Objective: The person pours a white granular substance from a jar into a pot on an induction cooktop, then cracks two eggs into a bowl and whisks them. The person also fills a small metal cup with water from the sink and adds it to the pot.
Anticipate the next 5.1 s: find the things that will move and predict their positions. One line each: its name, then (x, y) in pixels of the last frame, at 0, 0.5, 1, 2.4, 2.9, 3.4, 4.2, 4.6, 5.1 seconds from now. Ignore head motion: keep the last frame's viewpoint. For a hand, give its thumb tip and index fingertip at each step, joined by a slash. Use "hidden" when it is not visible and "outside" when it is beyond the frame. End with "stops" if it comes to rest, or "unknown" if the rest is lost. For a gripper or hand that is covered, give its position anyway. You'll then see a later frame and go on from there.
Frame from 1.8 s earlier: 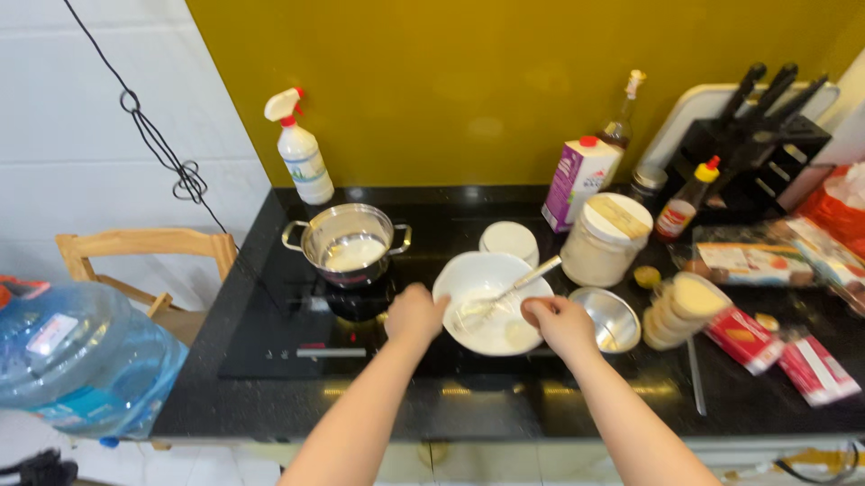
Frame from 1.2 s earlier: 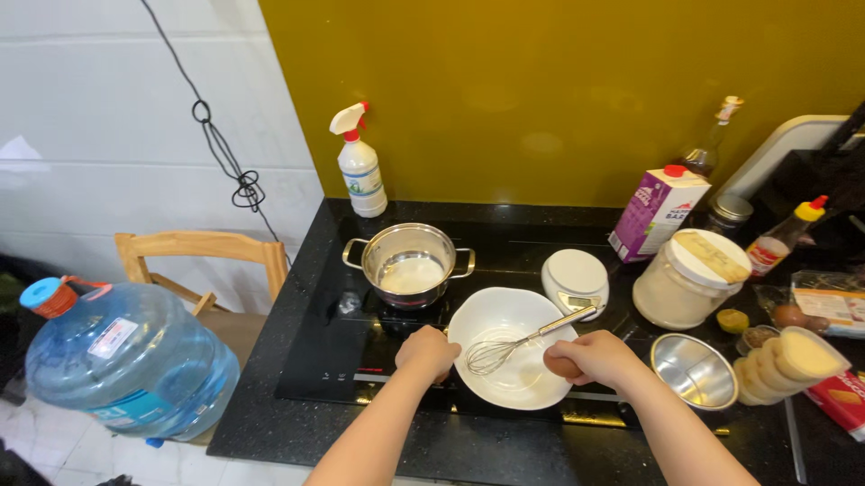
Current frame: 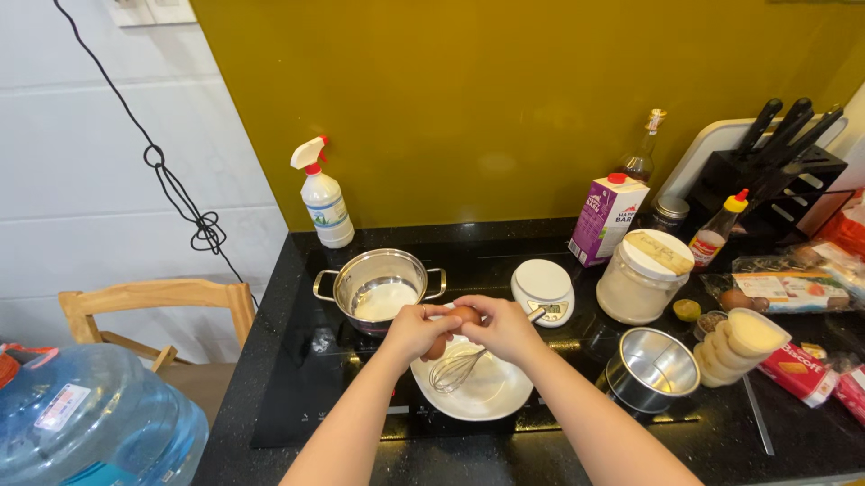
brown egg: (464, 316) (464, 318) (486, 332) (476, 323) (475, 325) (484, 331) (489, 330) (572, 360) (559, 372)
brown egg: (434, 347) (437, 353) (443, 359) (451, 357) hidden hidden (448, 352) (444, 341) (473, 350)
left hand: (457, 320)/(456, 316) (458, 328)/(455, 318) (464, 341)/(460, 327) (473, 332)/(469, 325) (470, 337)/(460, 326) (459, 340)/(463, 329) (469, 327)/(469, 331) (456, 306)/(459, 321) (470, 324)/(480, 331)
right hand: (462, 329)/(458, 304) (464, 328)/(457, 309) (487, 341)/(483, 322) (473, 333)/(478, 313) (477, 341)/(476, 314) (496, 351)/(479, 325) (488, 346)/(483, 314) (558, 368)/(572, 348) (542, 361)/(561, 332)

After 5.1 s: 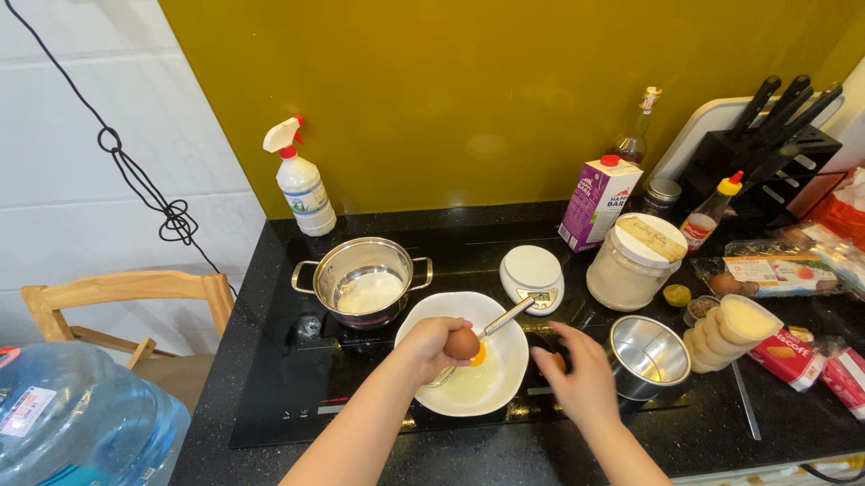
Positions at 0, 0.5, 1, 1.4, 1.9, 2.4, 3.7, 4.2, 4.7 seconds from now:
brown egg: (556, 362) (556, 362) (556, 362) (556, 362) (556, 362) (556, 362) (547, 371) (753, 396) outside
brown egg: (462, 344) (536, 353) (501, 336) (467, 324) (462, 328) (463, 331) (456, 320) (682, 370) outside
left hand: (459, 317)/(470, 324) (456, 288)/(466, 312) (467, 327)/(472, 312) (456, 318)/(459, 310) (460, 337)/(447, 323) (458, 349)/(455, 318) (446, 325)/(444, 309) (667, 385)/(669, 364) outside
right hand: (534, 355)/(553, 324) (525, 368)/(538, 332) (502, 335)/(509, 317) (469, 329)/(462, 313) (469, 337)/(466, 314) (486, 343)/(466, 320) (537, 384)/(541, 348) (698, 394)/(733, 342) outside

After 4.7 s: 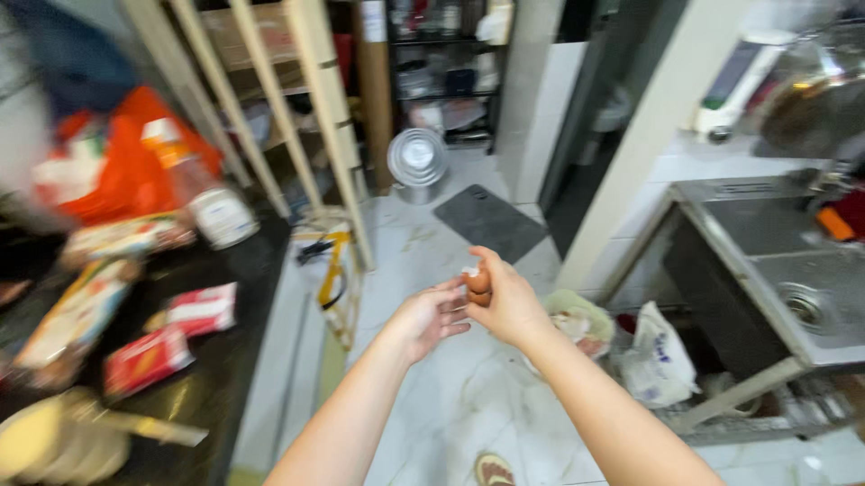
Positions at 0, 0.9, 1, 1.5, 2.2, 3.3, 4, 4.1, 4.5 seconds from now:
left hand: (455, 292)/(463, 279) (311, 276)/(315, 279) (129, 405)/(138, 402) outside outside outside outside outside outside
right hand: (470, 305)/(474, 250) (331, 292)/(324, 276) (172, 433)/(163, 423) outside outside outside outside outside outside

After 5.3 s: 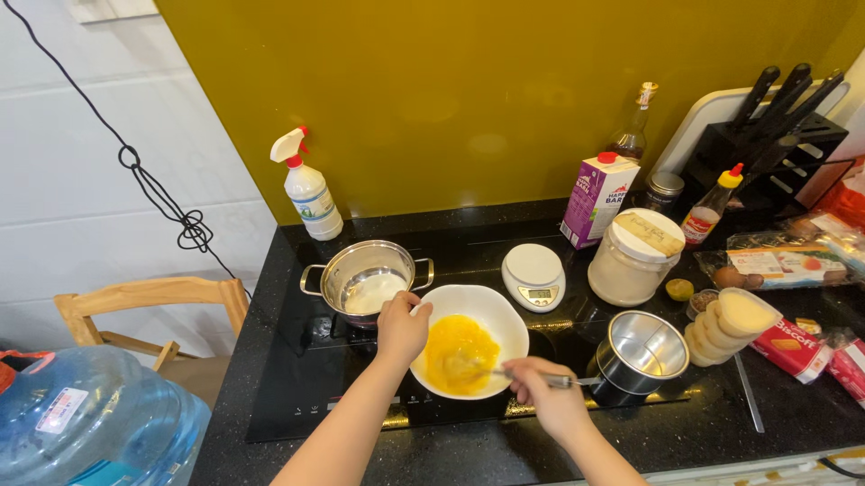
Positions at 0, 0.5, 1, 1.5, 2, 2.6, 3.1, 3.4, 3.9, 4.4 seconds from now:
white mixing bowl: (466, 340) (463, 339) (468, 337) (374, 383) stops
metal whisk: (511, 374) (497, 355) (508, 350) (416, 371) stops
small metal cup: (641, 354) (641, 354) (641, 354) (617, 346) (809, 441) hidden hidden hidden hidden hidden
left hand: (428, 305)/(416, 302) (420, 295)/(404, 300) (426, 290)/(421, 301) (591, 335)/(566, 325) (753, 373)/(717, 360) unknown
right hand: (523, 366)/(508, 361) (512, 355)/(497, 353) (518, 354)/(505, 350) (528, 475)/(538, 431) outside unknown

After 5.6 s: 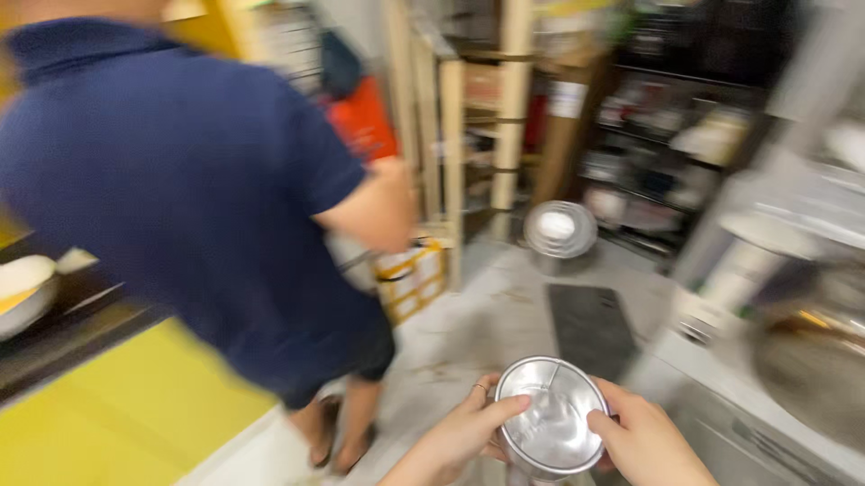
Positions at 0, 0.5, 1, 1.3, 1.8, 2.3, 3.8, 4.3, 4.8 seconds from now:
small metal cup: (549, 417) (59, 425) outside outside outside outside (186, 253) (183, 244) (183, 244)
left hand: (519, 398)/(508, 379) outside outside outside outside outside (116, 208)/(126, 223) outside outside
right hand: (585, 416)/(575, 394) (206, 375)/(212, 362) (68, 329)/(68, 324) (72, 289)/(67, 288) (81, 261)/(85, 265) (34, 260)/(44, 263) (220, 250)/(223, 261) (133, 216)/(156, 215) (20, 261)/(29, 272)

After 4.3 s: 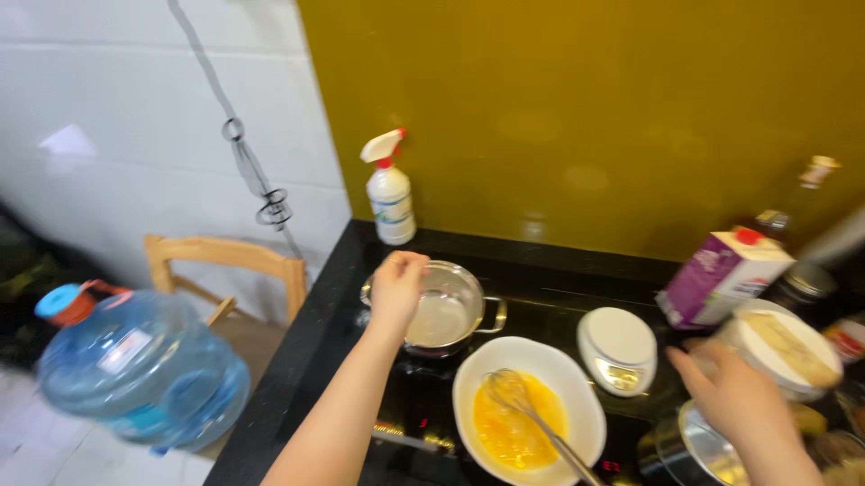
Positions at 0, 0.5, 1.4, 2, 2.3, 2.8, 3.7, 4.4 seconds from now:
metal whisk: (541, 424) (541, 424) (541, 424) (541, 424) (541, 424) (541, 424) (541, 424) (551, 408)
left hand: (424, 255)/(427, 258) (369, 288)/(375, 288) (357, 313)/(366, 317) (363, 305)/(374, 308) (373, 295)/(373, 304) (384, 352)/(369, 343) (385, 420)/(371, 409) (468, 395)/(472, 406)
right hand: (682, 361)/(699, 359) (494, 292)/(492, 306) (499, 273)/(496, 285) (500, 283)/(497, 295) (514, 289)/(514, 290) (405, 310)/(413, 301) (440, 394)/(455, 387) (592, 457)/(588, 412)

